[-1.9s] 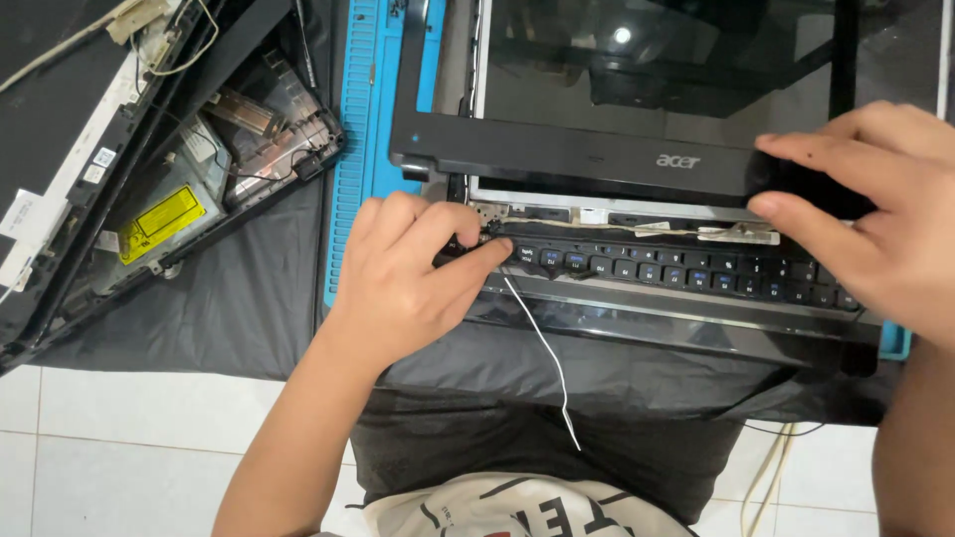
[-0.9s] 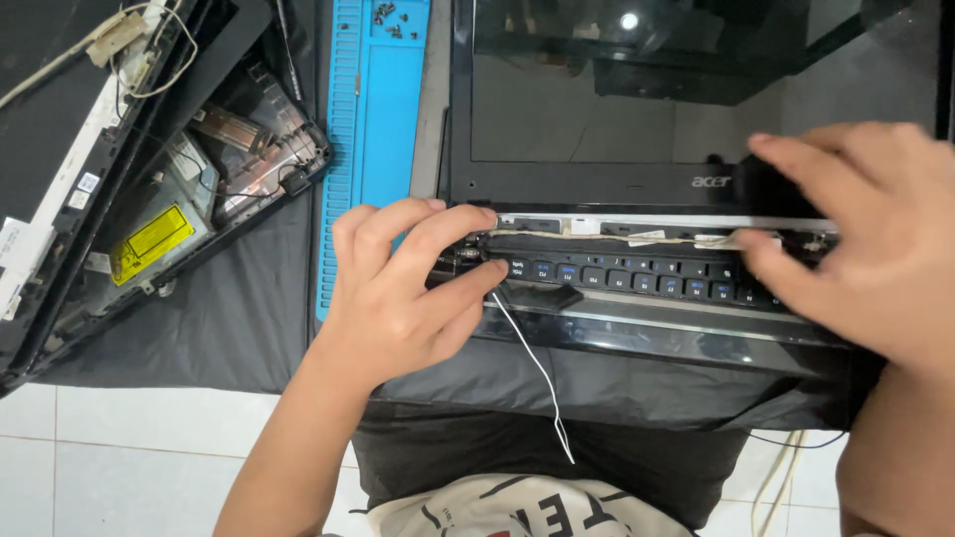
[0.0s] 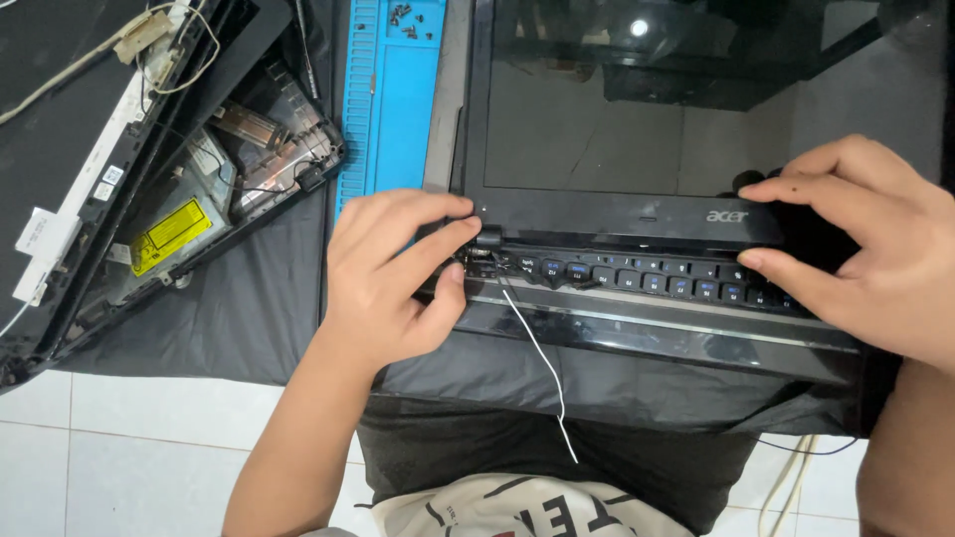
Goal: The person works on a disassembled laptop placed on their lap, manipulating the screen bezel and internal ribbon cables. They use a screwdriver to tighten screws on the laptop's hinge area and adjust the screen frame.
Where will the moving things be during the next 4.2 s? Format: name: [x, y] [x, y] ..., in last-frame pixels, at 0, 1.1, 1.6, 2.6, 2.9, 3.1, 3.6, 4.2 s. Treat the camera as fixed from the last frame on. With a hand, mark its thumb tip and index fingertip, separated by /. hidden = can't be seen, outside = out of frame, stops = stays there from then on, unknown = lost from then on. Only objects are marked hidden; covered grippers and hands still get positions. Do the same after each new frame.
black Acer screen bezel: [725, 216] [722, 213] [710, 217] [691, 224] [662, 223] [578, 222] [562, 221] [553, 226]
laptop LCD screen assembly: [716, 97] [709, 96] [702, 101] [698, 106] [701, 100] [685, 91] stops
left hand: [453, 267]/[468, 229] [473, 288]/[475, 232] [439, 247]/[441, 196] [428, 238]/[436, 197] [434, 245]/[442, 198] [430, 245]/[407, 176] [432, 243]/[425, 174] [436, 244]/[449, 197]
right hand: [749, 252]/[756, 188] [750, 247]/[768, 186] [709, 254]/[726, 194] [686, 263]/[682, 200] [647, 270]/[639, 189] [575, 265]/[558, 186] [563, 261]/[537, 185] [555, 263]/[540, 197]

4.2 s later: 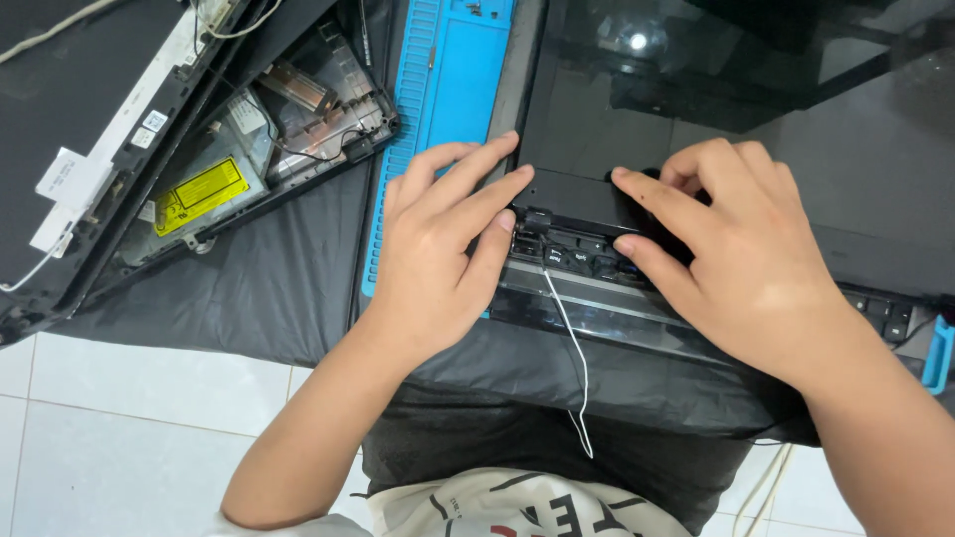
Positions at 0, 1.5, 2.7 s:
black Acer screen bezel: [634, 213] [786, 232] [662, 187]
left hand: [504, 219]/[527, 171] [523, 237]/[495, 200] [536, 257]/[513, 169]
right hand: [624, 252]/[620, 182] [607, 234]/[611, 158] [643, 234]/[653, 140]

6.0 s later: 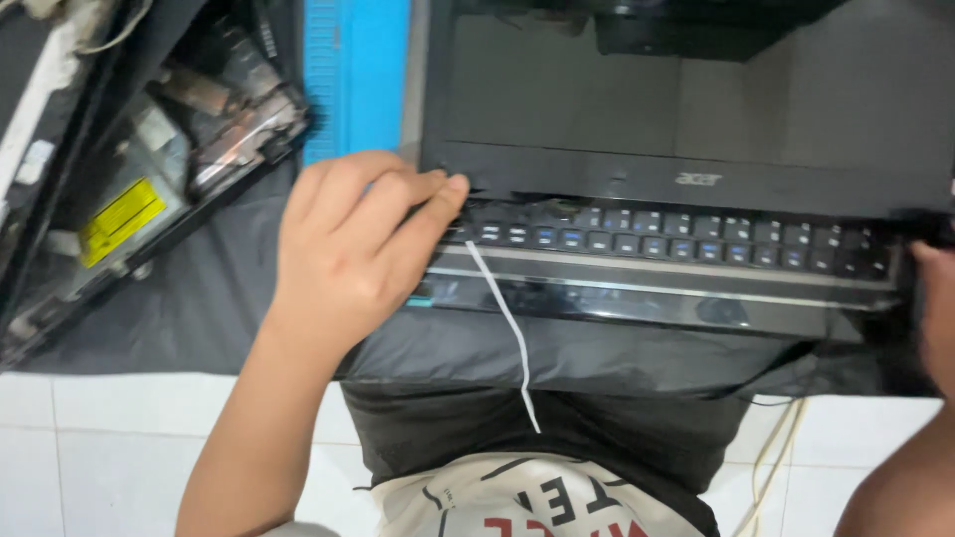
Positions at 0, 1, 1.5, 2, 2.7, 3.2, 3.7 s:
black Acer screen bezel: [697, 179] [648, 169] [644, 169] [682, 175] [701, 168] [705, 161] [705, 161]
laptop LCD screen assembly: [701, 72] [656, 57] [652, 54] [692, 55] [705, 52] [715, 47] [715, 47]
left hand: [441, 212]/[456, 184] [442, 192]/[458, 181] [437, 211]/[460, 180] [438, 227]/[452, 185] [439, 218]/[453, 183] [447, 253]/[493, 217] [431, 172]/[435, 145]
right hand: [943, 268]/[919, 268] [915, 236]/[949, 210] [899, 229]/outside unknown

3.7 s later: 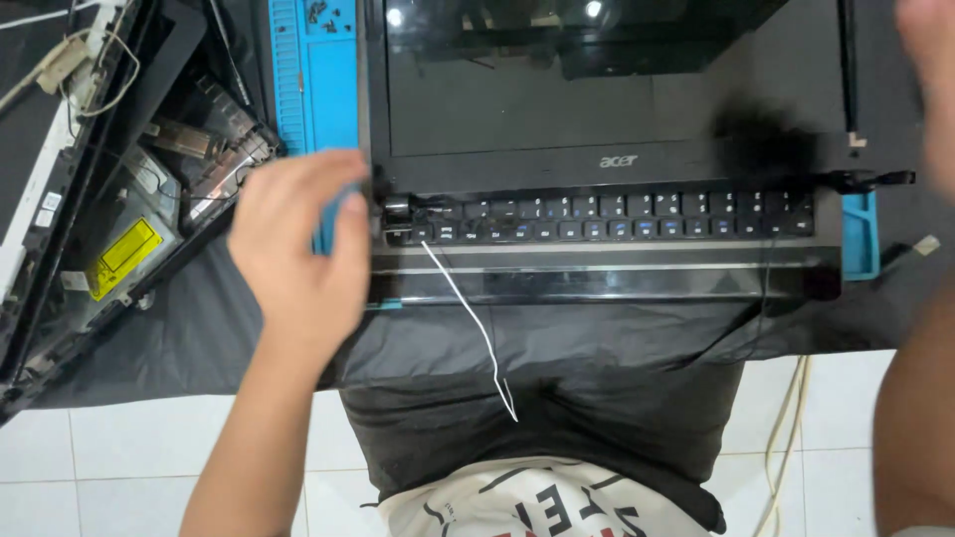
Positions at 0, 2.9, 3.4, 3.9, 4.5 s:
black Acer screen bezel: [618, 161] [666, 183] [680, 187] [662, 228] [642, 239]
laptop LCD screen assembly: [615, 63] outside [652, 30] [642, 59] [637, 61]
left hand: [363, 204]/[362, 182] [432, 114]/[451, 63] [392, 32]/[421, 53] [345, 8]/[386, 40] outside/[373, 18]

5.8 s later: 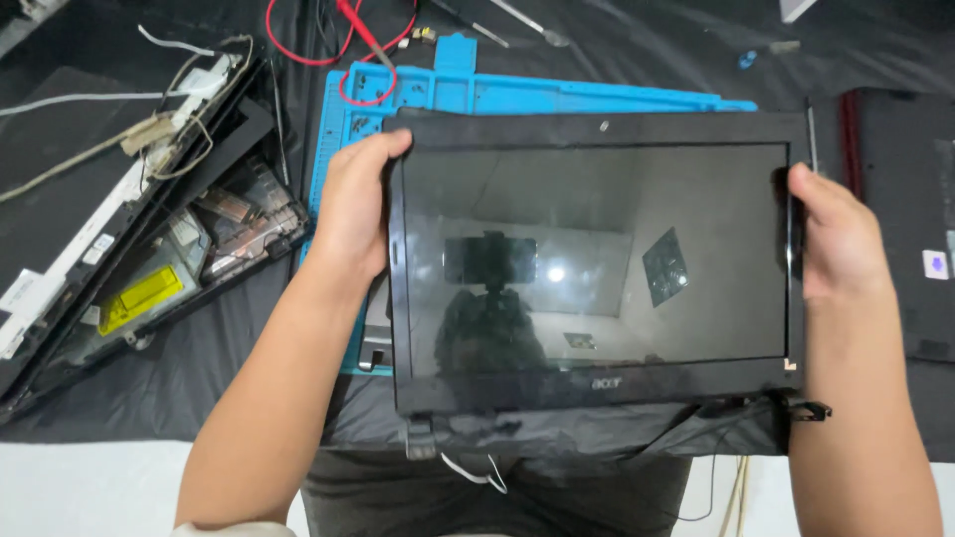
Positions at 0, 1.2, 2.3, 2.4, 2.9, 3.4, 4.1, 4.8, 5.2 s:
black Acer screen bezel: [606, 383] [606, 432] [602, 461] [598, 464] [606, 473] [609, 475] [593, 463] [593, 459] [588, 458]
laptop LCD screen assembly: [600, 257] [602, 312] [604, 341] [595, 343] [609, 350] [615, 352] [607, 338] stops
left hand: [405, 132]/[425, 144] [463, 183]/[457, 176] [558, 212]/[526, 205] [586, 221]/[553, 214] [610, 222]/[574, 221] [645, 217]/[588, 224] [752, 204]/[702, 214] [763, 217]/[690, 219] [766, 221]/[695, 218]
right hand: [800, 170]/[752, 171] [773, 188]/[754, 185] [743, 220]/[759, 220] [740, 222]/[755, 221] [738, 225]/[755, 226] [734, 229]/[749, 217] [741, 222]/[750, 215] [781, 219]/[777, 208] [775, 213]/[775, 244]

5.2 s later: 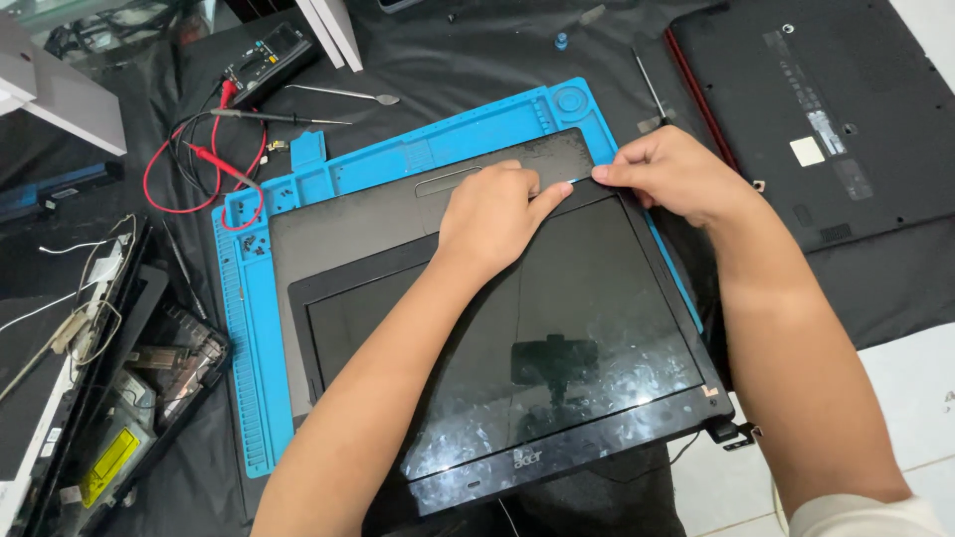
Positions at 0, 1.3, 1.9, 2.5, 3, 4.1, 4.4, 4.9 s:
black Acer screen bezel: [527, 459] [537, 454] [546, 448] [539, 445] [555, 439] [573, 379] [553, 371] [540, 360]
laptop LCD screen assembly: [504, 337] [498, 343] [499, 337] [495, 344] [502, 344] [522, 292] [516, 282] [506, 275]
left hand: [568, 190]/[526, 210] [438, 232]/[417, 238] [393, 260]/[376, 264] [383, 245]/[377, 264] [362, 252]/[366, 253] [330, 247]/[347, 220] [336, 255]/[346, 231] [337, 263]/[344, 250]
right hand: [597, 174]/[616, 198] [612, 192]/[627, 196] [603, 187]/[613, 185] [429, 220]/[442, 198] [365, 227]/[406, 241] [345, 255]/[398, 239] [353, 221]/[409, 217] [348, 235]/[396, 215]

